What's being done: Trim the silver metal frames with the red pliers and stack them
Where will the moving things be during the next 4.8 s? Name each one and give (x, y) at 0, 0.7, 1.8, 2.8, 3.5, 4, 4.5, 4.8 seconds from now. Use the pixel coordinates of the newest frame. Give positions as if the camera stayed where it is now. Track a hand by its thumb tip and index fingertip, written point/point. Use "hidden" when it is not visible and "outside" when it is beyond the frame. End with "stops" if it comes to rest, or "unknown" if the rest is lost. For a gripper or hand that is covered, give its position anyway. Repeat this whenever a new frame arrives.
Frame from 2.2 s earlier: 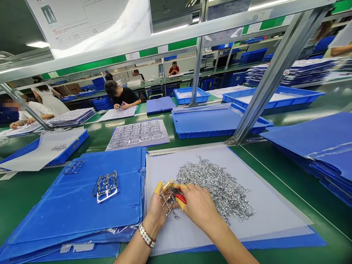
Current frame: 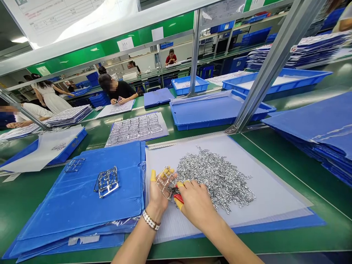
red pliers: (178, 197) (186, 178) (176, 191) (183, 187) (183, 187) (182, 187) (187, 193) (185, 192)
silver metal frame: (167, 183) (179, 184) (166, 190) (169, 190) (170, 190) (169, 191) (171, 187) (170, 185)
left hand: (155, 169)/(168, 169) (178, 185)/(177, 170) (160, 173)/(169, 168) (160, 173)/(173, 172) (161, 174)/(173, 173) (161, 174)/(174, 174) (157, 170)/(173, 169) (159, 171)/(172, 169)
right hand: (179, 195)/(179, 189) (179, 175)/(180, 176) (173, 191)/(175, 182) (184, 187)/(184, 183) (181, 187)/(184, 183) (183, 187)/(183, 183) (185, 191)/(188, 188) (184, 191)/(188, 188)

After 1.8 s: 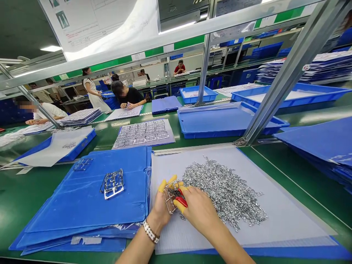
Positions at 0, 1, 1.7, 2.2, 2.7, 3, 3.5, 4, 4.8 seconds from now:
red pliers: (181, 199) (189, 197) (189, 196) (187, 197) (192, 203) (190, 202) (189, 204) (183, 205) (197, 202)
silver metal frame: (172, 197) (175, 198) (175, 198) (175, 199) (177, 195) (176, 193) (174, 190) (174, 190) (177, 190)
left hand: (166, 180)/(175, 176) (166, 179)/(179, 180) (167, 181)/(179, 181) (167, 181)/(180, 182) (163, 176)/(179, 177) (165, 177)/(178, 176) (161, 175)/(174, 173) stops
right hand: (178, 200)/(180, 190) (189, 197)/(190, 192) (187, 196)/(189, 192) (189, 196)/(189, 192) (191, 201)/(194, 198) (190, 201)/(194, 199) (190, 202)/(191, 196) (183, 204)/(184, 197) (196, 204)/(195, 195)

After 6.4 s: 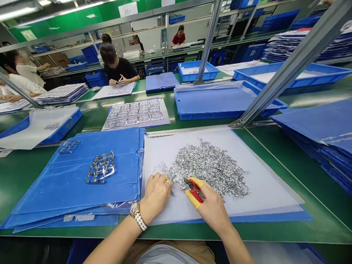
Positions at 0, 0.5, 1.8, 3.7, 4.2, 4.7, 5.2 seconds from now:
red pliers: (195, 191) (195, 191) (184, 185) hidden hidden (184, 193) (176, 186)
silver metal frame: (69, 147) (69, 147) (69, 147) hidden (36, 160) (155, 177) (166, 185)
left hand: (168, 186)/(171, 189) (168, 178)/(168, 180) (165, 178)/(165, 179) (74, 140)/(72, 140) (16, 154)/(43, 141) (146, 163)/(158, 155) (165, 169)/(171, 161)
right hand: (191, 189)/(189, 179) (192, 190)/(190, 180) (177, 184)/(177, 175) unknown

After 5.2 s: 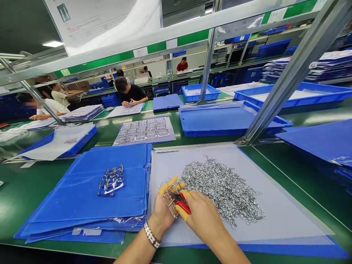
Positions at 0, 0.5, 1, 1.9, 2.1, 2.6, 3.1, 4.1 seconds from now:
red pliers: (182, 203) (183, 204) (181, 204) (186, 198) (186, 197) (189, 201) (188, 200) (181, 205)
silver metal frame: (172, 199) (172, 199) (172, 197) (173, 198) (173, 197) (172, 193) (172, 192) (170, 189)
left hand: (171, 184)/(177, 177) (170, 184)/(177, 178) (172, 187)/(175, 178) (169, 183)/(179, 182) (168, 182)/(177, 180) (164, 178)/(176, 176) (164, 179)/(174, 176) (162, 175)/(171, 172)
right hand: (182, 205)/(182, 194) (182, 205)/(181, 195) (182, 205)/(181, 191) (186, 198)/(188, 191) (187, 197)/(188, 189) (189, 200)/(191, 194) (188, 200)/(190, 194) (182, 202)/(182, 195)

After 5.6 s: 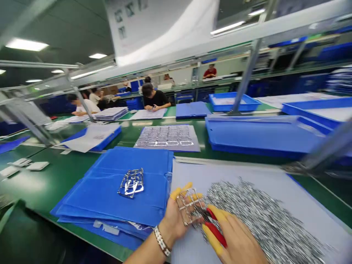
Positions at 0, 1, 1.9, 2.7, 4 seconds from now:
red pliers: (213, 227) (206, 223) (215, 221) (218, 230) (209, 231)
silver metal frame: (190, 206) (214, 218) (219, 218) (223, 216) (224, 215)
left hand: (180, 188)/(191, 186) (194, 199)/(198, 191) (191, 196)/(204, 196) (186, 189)/(203, 193) (187, 191)/(199, 191)
right hand: (207, 230)/(205, 209) (207, 223)/(205, 211) (216, 220)/(216, 208) (220, 229)/(221, 221) (212, 232)/(211, 223)

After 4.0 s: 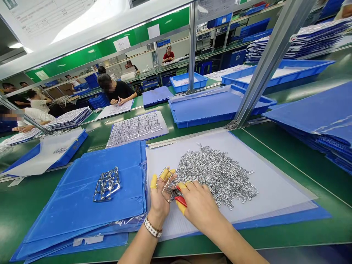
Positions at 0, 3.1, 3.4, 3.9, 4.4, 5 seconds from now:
red pliers: (180, 197) hidden (116, 189) stops
silver metal frame: (169, 185) outside outside (30, 243) (41, 239) (34, 239)
left hand: (157, 173)/(168, 168) (104, 186)/(100, 178) (89, 193)/(78, 187) (81, 209)/(79, 194) (73, 213)/(77, 197) (77, 208)/(84, 199)

